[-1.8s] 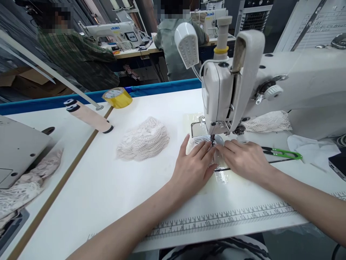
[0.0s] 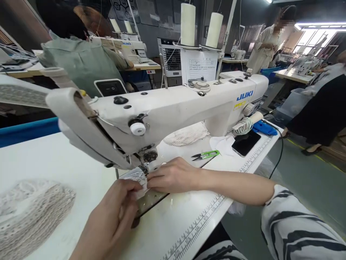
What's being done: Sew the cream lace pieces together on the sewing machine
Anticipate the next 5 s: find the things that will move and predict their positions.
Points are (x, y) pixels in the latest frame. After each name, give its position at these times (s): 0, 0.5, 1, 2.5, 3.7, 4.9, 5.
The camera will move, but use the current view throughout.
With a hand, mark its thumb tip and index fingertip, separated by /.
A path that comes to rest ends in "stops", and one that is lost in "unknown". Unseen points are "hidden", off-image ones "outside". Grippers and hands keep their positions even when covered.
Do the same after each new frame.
left hand: (136, 194)/(140, 190) (140, 184)/(150, 177) (143, 184)/(151, 174) (144, 206)/(152, 193) (147, 206)/(151, 191) (144, 195)/(147, 181) (144, 195)/(147, 181)
right hand: (150, 182)/(153, 185) (151, 173)/(149, 174) (150, 175)/(153, 172) (158, 187)/(157, 193) (155, 189)/(156, 188) (153, 187)/(151, 176) (153, 187)/(151, 176)

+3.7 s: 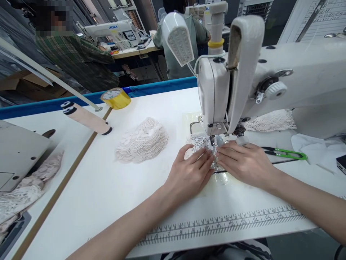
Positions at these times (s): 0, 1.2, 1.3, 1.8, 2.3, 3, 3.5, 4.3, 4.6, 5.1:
cream lace piece: (207, 146) (206, 139) (206, 138) (208, 139) (211, 166) (216, 156) (218, 154) (218, 149) (218, 148) (217, 146)
left hand: (214, 167)/(218, 158) (211, 157)/(214, 148) (211, 158)/(214, 148) (209, 155)/(211, 146) (203, 157)/(212, 151) (204, 163)/(219, 156) (207, 164)/(219, 155) (208, 167)/(216, 158) (209, 166)/(216, 158) (209, 161)/(216, 154)
right hand: (221, 158)/(220, 156) (219, 155)/(217, 145) (218, 155)/(216, 145) (222, 154)/(217, 153) (220, 163)/(213, 160) (221, 151)/(219, 141) (222, 150)/(218, 141) (222, 163)/(220, 161) (221, 163)/(219, 159) (220, 161)/(220, 156)

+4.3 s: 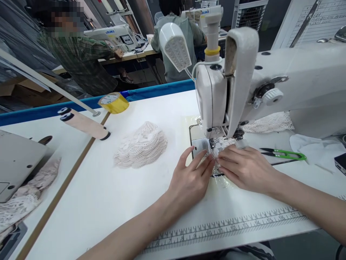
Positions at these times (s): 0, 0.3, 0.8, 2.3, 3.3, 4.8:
cream lace piece: (218, 152) (218, 150) (217, 149) (216, 146) (219, 146) (115, 196)
left hand: (209, 170)/(217, 161) (209, 169)/(216, 161) (209, 164)/(216, 157) (205, 158)/(211, 148) (212, 164)/(217, 152) (94, 183)/(100, 185)
right hand: (222, 166)/(220, 163) (222, 166)/(219, 162) (221, 163)/(220, 159) (221, 161)/(217, 156) unknown

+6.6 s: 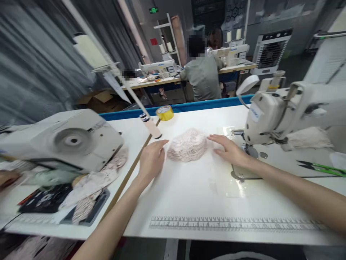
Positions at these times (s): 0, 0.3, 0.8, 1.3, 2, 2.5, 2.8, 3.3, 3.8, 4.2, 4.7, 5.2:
cream lace piece: hidden (308, 132) (297, 132) (307, 132) (272, 178) (263, 171) (264, 171) (264, 173) (264, 173) (264, 174) (266, 174) (270, 181)
left hand: (163, 149)/(170, 143) (187, 156)/(193, 158) (251, 164)/(255, 173) (249, 159)/(255, 161) (258, 169)/(252, 170) (243, 167)/(243, 173) (243, 169)/(244, 174) (243, 170)/(244, 175) (242, 171)/(244, 175) (243, 171)/(244, 175) (248, 172)/(255, 168) (251, 174)/(250, 177)
right hand: (215, 151)/(204, 140) (259, 162)/(246, 161) (290, 135)/(282, 136) (279, 149)/(276, 154) (259, 169)/(259, 170) (264, 168)/(257, 164) (264, 170)/(260, 169) (262, 172)/(258, 169) (263, 171)/(258, 168) (263, 171)/(258, 171) (268, 175)/(261, 178) (262, 168)/(262, 173)

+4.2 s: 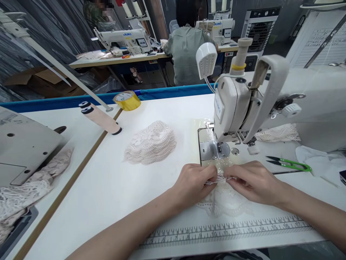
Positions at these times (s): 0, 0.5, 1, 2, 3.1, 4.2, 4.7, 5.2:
cream lace piece: (223, 193) (225, 195) (231, 199) (229, 171) (229, 164) (235, 157) (237, 155) (238, 159)
left hand: (209, 177)/(209, 183) (214, 179)/(221, 176) (219, 179)/(218, 182) (224, 174)/(227, 162) (223, 167)/(225, 156) (219, 171)/(221, 161) (217, 161)/(217, 168) (227, 159)/(213, 172)
right hand: (231, 178)/(225, 178) (235, 183)/(227, 188) (230, 174)/(229, 180) (230, 160)/(227, 154) (232, 156)/(226, 149) (239, 165)/(228, 168) (242, 155)/(234, 159) (238, 159)/(231, 161)

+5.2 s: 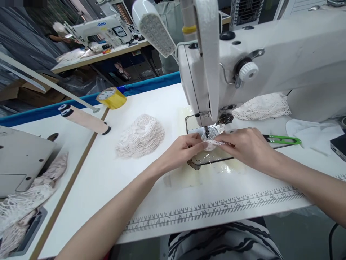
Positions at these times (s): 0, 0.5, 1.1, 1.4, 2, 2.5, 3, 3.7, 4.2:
cream lace piece: (213, 141) (211, 144) (210, 141) (208, 137) (206, 136) (203, 133) (202, 131) (201, 129) (200, 126)
left hand: (209, 143)/(196, 157) (206, 163)/(214, 157) (205, 154)/(212, 148) (205, 147)/(210, 141) (207, 154)/(211, 148) (205, 151)/(210, 144) (205, 151)/(210, 145) (207, 150)/(208, 142) (202, 145)/(205, 137)
right hand: (222, 142)/(217, 145) (223, 151)/(220, 158) (222, 144)/(216, 148) (219, 138)/(214, 139) (218, 142)/(216, 147) (220, 138)/(213, 141) (215, 143)/(213, 143) (214, 141)/(211, 133) (214, 141)/(211, 131)

